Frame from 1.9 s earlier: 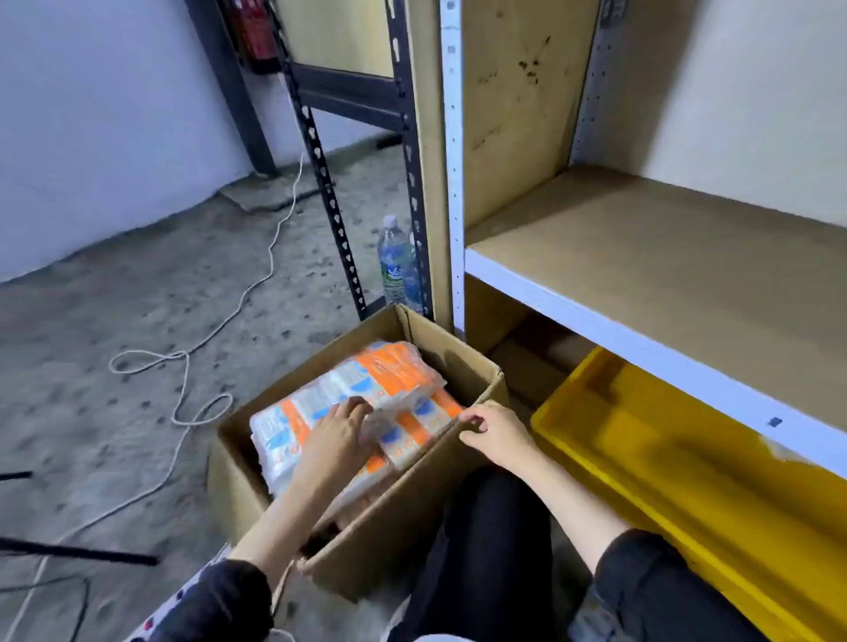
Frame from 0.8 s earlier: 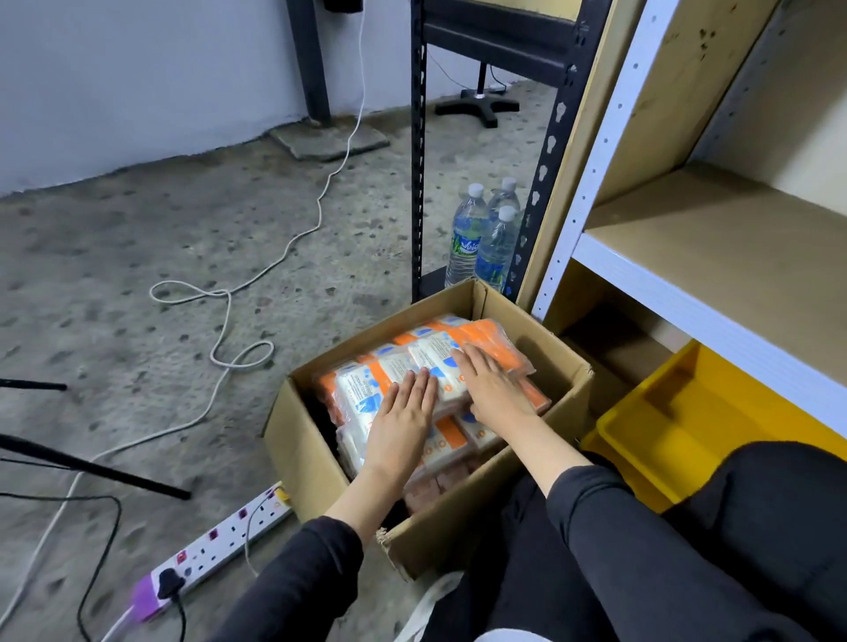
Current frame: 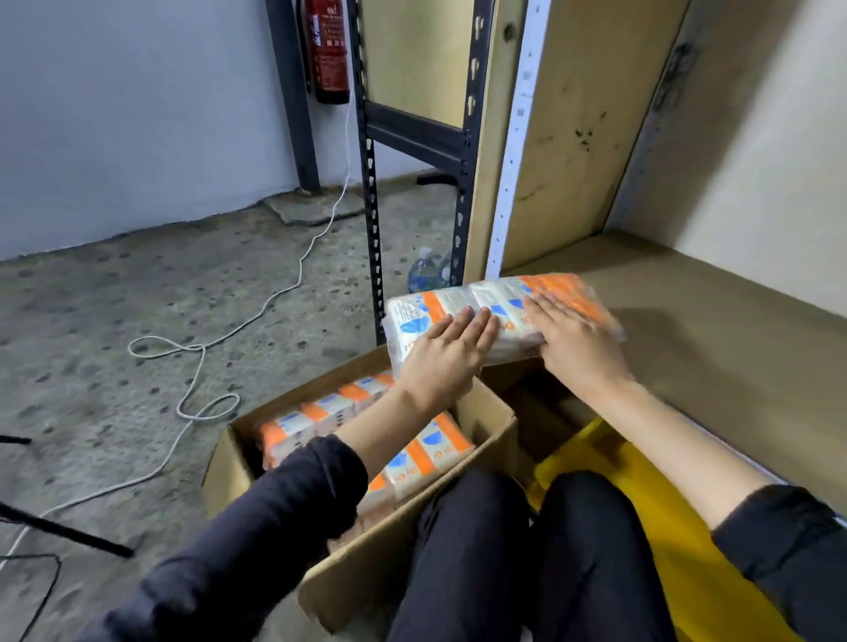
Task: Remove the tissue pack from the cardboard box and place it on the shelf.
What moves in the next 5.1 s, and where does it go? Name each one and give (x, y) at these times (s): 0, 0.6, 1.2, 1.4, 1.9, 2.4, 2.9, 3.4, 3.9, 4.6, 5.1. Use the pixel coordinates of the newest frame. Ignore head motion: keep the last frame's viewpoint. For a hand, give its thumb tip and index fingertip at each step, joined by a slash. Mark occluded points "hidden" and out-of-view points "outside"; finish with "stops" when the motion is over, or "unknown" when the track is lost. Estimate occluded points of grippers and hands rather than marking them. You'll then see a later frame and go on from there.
flat orange and white tissue pack: (500, 318) (622, 310) (600, 259) (589, 247) (590, 240) (593, 248) stops
thick orange and white tissue pack: (324, 413) (324, 413) (324, 413) (324, 413) (324, 413) (324, 413) (324, 413) (347, 442) (352, 437) (517, 329) (649, 350)
left hand: (471, 362)/(491, 320) (602, 328)/(618, 288) (591, 277)/(594, 249) (585, 258)/(587, 238) (594, 253)/(596, 227) (546, 313)/(547, 301) (363, 457)/(359, 463) (351, 429)/(328, 389) (359, 433)/(336, 427) (493, 380)/(503, 329) (649, 428)/(643, 368)
right hand: (552, 354)/(536, 311) (684, 366)/(663, 319) (622, 328)/(642, 312) (613, 296)/(636, 300) (609, 306)/(633, 293) (580, 334)/(577, 328) (425, 425)/(416, 413) (376, 402)/(361, 379) (381, 391)/(366, 373) (594, 357)/(575, 312) (744, 422)/(723, 367)

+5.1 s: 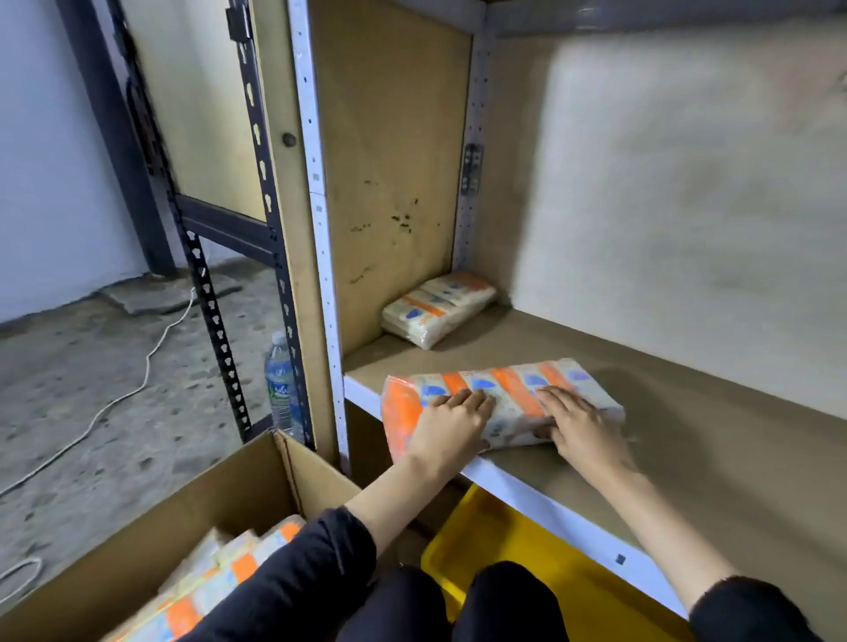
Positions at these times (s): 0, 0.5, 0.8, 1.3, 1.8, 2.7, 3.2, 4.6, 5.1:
thick orange and white tissue pack: (503, 404) (491, 387) (481, 331) (453, 262) (439, 279) (441, 288) stops
wide orange-striped white tissue pack: (218, 589) (218, 589) (218, 589) (218, 589) (218, 589) (218, 589) (201, 632) (386, 388) (519, 400)
left hand: (488, 505)/(477, 440) (471, 410)/(481, 364) (472, 333)/(471, 305) (442, 268)/(443, 252) (442, 294)/(438, 269) (341, 440)/(347, 428) (209, 591)/(199, 560) (372, 390)/(356, 362) (531, 373)/(513, 350)
right hand: (573, 471)/(547, 420) (533, 410)/(533, 371) (514, 443)/(519, 417) (464, 383)/(488, 360) (463, 380)/(488, 357) (381, 460)/(374, 439) (251, 572)/(252, 537) (422, 370)/(410, 351) (546, 382)/(551, 357)

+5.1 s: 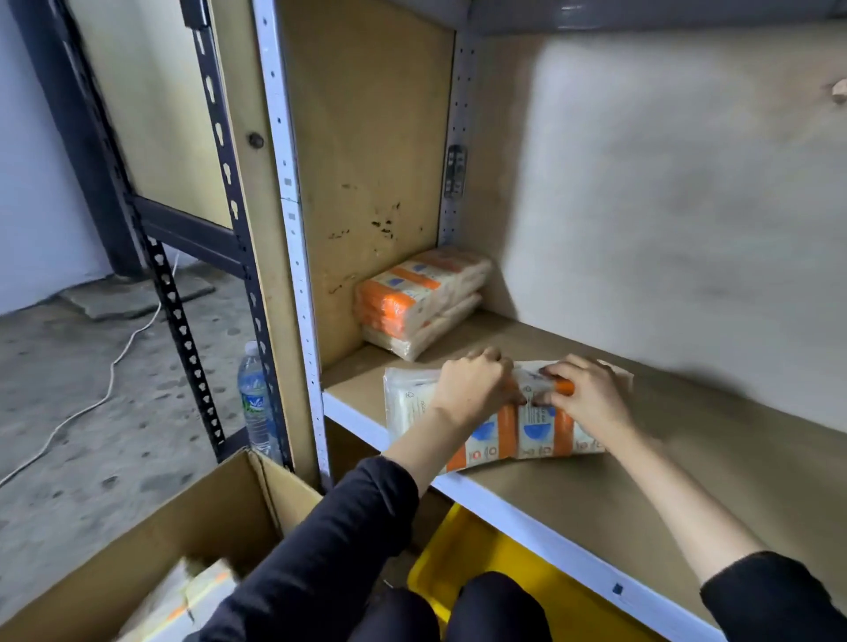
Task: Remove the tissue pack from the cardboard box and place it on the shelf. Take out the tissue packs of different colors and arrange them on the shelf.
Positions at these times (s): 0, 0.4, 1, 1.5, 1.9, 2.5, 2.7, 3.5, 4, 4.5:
wide orange-striped white tissue pack: (508, 413) (492, 404) (488, 370) (451, 236) (417, 254) (427, 252) (419, 253) stops
yellow pocket tissue pack: (192, 602) (192, 602) (192, 602) (192, 602) (192, 602) (192, 602) (192, 602) (192, 602) outside outside
left hand: (522, 390)/(503, 365) (481, 468)/(463, 403) (475, 365)/(468, 345) (437, 232)/(419, 222) (431, 247)/(414, 241) (435, 249)/(419, 236) (395, 294)/(389, 278) (121, 626)/(118, 610) outside/(146, 608) outside
right hand: (538, 398)/(542, 371) (514, 385)/(519, 354) (506, 464)/(517, 430) (462, 395)/(481, 374) (458, 388)/(480, 362) (457, 392)/(466, 374) (410, 423)/(407, 406) (236, 622)/(236, 620) outside outside

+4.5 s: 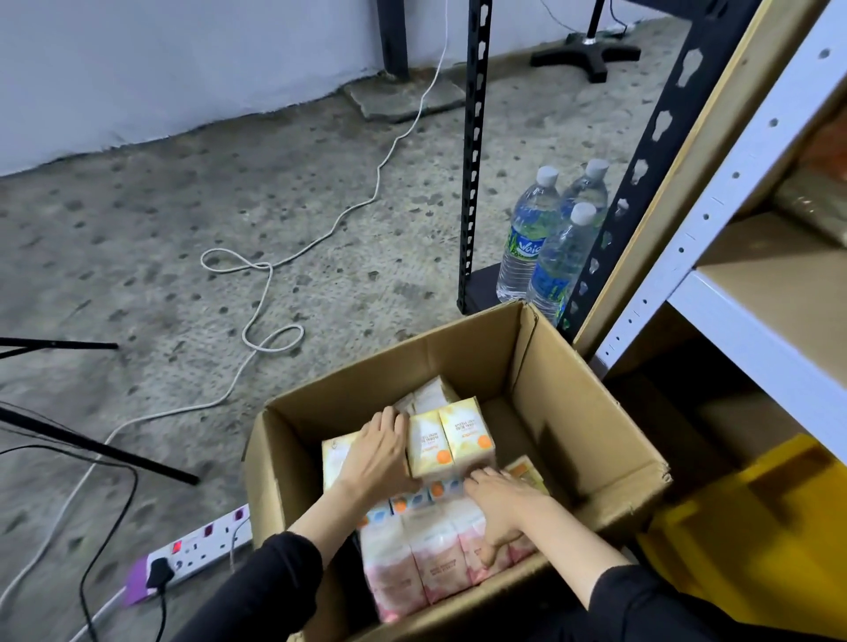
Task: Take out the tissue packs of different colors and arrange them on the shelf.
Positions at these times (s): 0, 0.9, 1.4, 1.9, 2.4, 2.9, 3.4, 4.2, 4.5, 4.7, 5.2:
yellow pocket tissue pack: (410, 447) (404, 474) (370, 387) outside outside outside outside hidden outside outside outside
pink pocket tissue pack: (443, 549) (446, 550) (695, 505) hidden hidden hidden hidden hidden hidden hidden hidden
left hand: (427, 509)/(399, 438) (436, 454)/(399, 424) (436, 375)/(377, 323) outside/(830, 189) outside outside outside unknown
right hand: (483, 557)/(465, 481) (483, 548)/(470, 477) (664, 495)/(678, 394) outside unknown

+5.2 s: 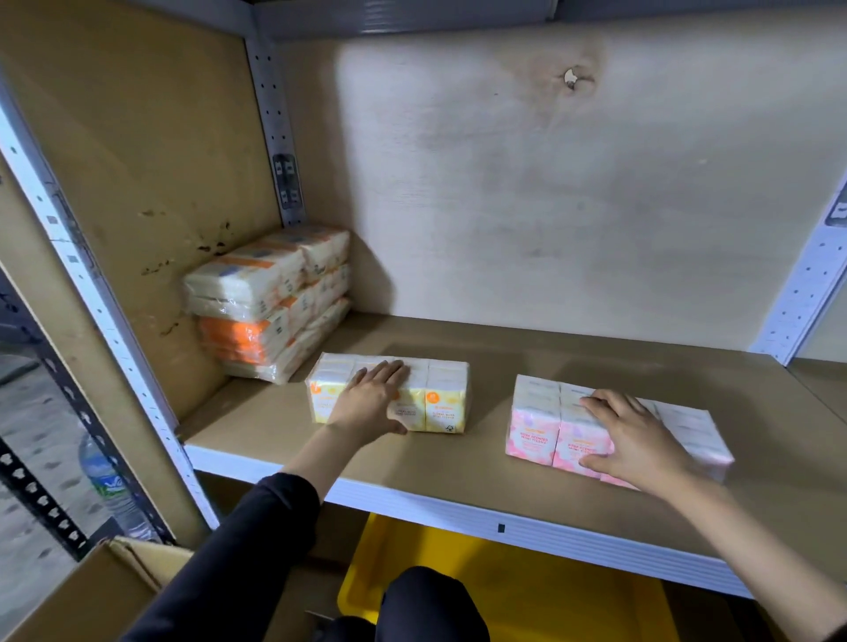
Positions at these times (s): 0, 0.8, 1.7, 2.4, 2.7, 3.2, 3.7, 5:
yellow pocket tissue pack: (389, 393) (392, 323) (393, 310) stops
pink pocket tissue pack: (615, 432) (522, 347) (515, 326) (496, 320) stops
left hand: (408, 422)/(406, 359) (398, 339)/(405, 299) (400, 325)/(404, 289) (163, 570)/(159, 546) outside outside outside outside
right hand: (574, 454)/(574, 390) (496, 349)/(498, 308) (491, 333)/(490, 299) (225, 536)/(206, 520) outside outside outside outside

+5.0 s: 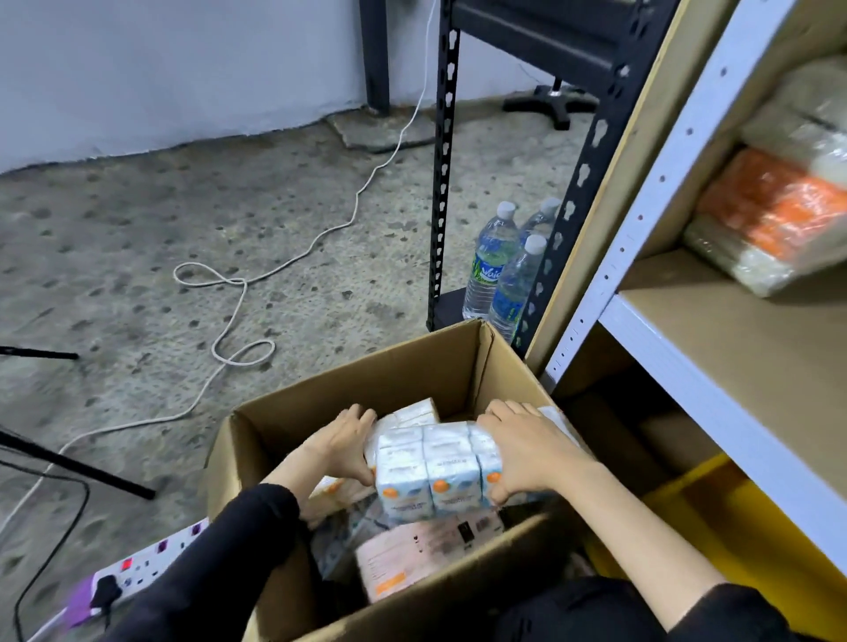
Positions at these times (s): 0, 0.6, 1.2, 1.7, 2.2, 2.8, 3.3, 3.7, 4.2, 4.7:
pale yellow pocket tissue pack: (371, 457) (531, 359) outside outside outside outside outside outside outside hidden
blue pocket tissue pack: (470, 463) outside outside outside outside outside outside outside hidden hidden
blue pocket tissue pack: (341, 540) (341, 540) (341, 540) (341, 540) (341, 540) (341, 540) (341, 540) (341, 540) (341, 540) (374, 498)
left hand: (381, 481)/(371, 425) (555, 384)/(574, 316) outside outside outside outside outside outside (459, 471)/(464, 450) (367, 488)/(363, 475)

